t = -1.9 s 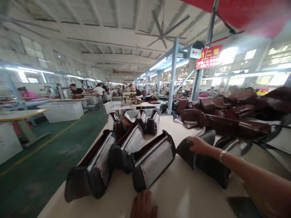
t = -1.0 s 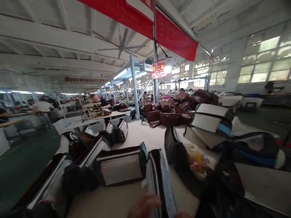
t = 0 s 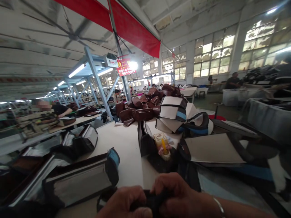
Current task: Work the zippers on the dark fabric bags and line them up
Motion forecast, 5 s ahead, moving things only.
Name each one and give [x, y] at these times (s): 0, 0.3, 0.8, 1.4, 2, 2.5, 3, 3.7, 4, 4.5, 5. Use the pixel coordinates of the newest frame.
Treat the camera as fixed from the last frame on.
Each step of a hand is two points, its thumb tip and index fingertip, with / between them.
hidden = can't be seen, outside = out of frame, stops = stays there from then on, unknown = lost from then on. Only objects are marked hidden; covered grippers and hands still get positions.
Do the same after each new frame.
dark fabric bag with blue stripe: [143, 205] outside outside outside [143, 217] outside outside outside outside outside outside
right hand: [160, 215]/[164, 202] [155, 213]/[155, 205] [148, 205]/[153, 204] [146, 192]/[152, 195] [145, 194]/[150, 196] [145, 196]/[151, 198] [144, 194]/[147, 195] [152, 195]/[149, 198] [146, 197]/[149, 197] [152, 198]/[149, 205] [154, 209]/[158, 216]

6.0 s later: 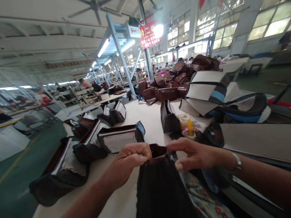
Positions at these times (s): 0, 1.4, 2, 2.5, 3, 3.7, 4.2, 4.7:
dark fabric bag with blue stripe: [164, 188] [150, 214] [153, 213] [152, 210] [151, 208] [161, 207] [155, 201] [158, 203]
left hand: [147, 162]/[142, 167] [150, 197]/[150, 195] [145, 189]/[146, 198] [145, 176]/[143, 191] [154, 179]/[147, 193] [152, 183]/[152, 195] [154, 171]/[144, 195] [155, 187]/[149, 199]
right hand: [175, 174]/[167, 166] [158, 201]/[159, 187] [157, 190]/[162, 184] [165, 179]/[162, 182] [165, 194]/[158, 190] [162, 181]/[175, 185] [161, 166]/[168, 181] [164, 184]/[171, 189]

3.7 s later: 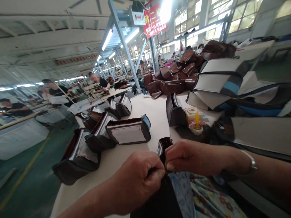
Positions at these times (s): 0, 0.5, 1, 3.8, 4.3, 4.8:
dark fabric bag with blue stripe: [167, 194] [161, 187] [164, 189] [122, 169] [126, 183] [142, 181]
left hand: [159, 172]/[159, 182] [161, 161]/[151, 182] [161, 175]/[156, 185] unknown
right hand: [168, 171]/[181, 175] [168, 156]/[174, 170] [170, 173]/[177, 178] [137, 154]/[132, 147] unknown

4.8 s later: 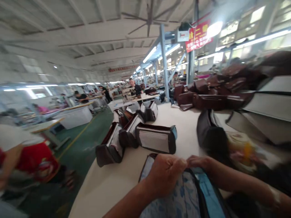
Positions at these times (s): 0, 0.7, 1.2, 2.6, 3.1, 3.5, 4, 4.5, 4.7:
dark fabric bag with blue stripe: [184, 194] [206, 194] [207, 202] [208, 204] [210, 206] [207, 207] [210, 210] [206, 211] [202, 212]
left hand: [182, 158]/[171, 175] [218, 186]/[212, 189] [210, 187]/[203, 191] [213, 186]/[206, 190] [209, 186]/[207, 192] [210, 186]/[207, 194] [215, 189]/[206, 199] [205, 168]/[204, 196] [200, 172]/[192, 189]

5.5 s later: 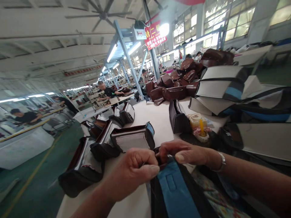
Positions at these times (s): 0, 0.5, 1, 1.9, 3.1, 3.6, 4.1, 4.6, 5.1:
dark fabric bag with blue stripe: [175, 189] [160, 200] [163, 201] [166, 199] [166, 193] [167, 192] [167, 192] [167, 193] [164, 194]
left hand: [158, 169]/[148, 177] [160, 178]/[154, 182] [161, 187]/[160, 189] [161, 184]/[158, 187] [160, 172]/[154, 181] [159, 172]/[154, 180] [160, 171]/[157, 180] [162, 172]/[157, 181] [163, 166]/[150, 181]
right hand: [178, 161]/[167, 164] [167, 199]/[167, 171] [172, 196]/[169, 175] [168, 182]/[169, 176] [168, 172]/[167, 171] [167, 173]/[166, 172] [168, 175]/[166, 171] [168, 172]/[166, 171] [169, 173]/[167, 179]

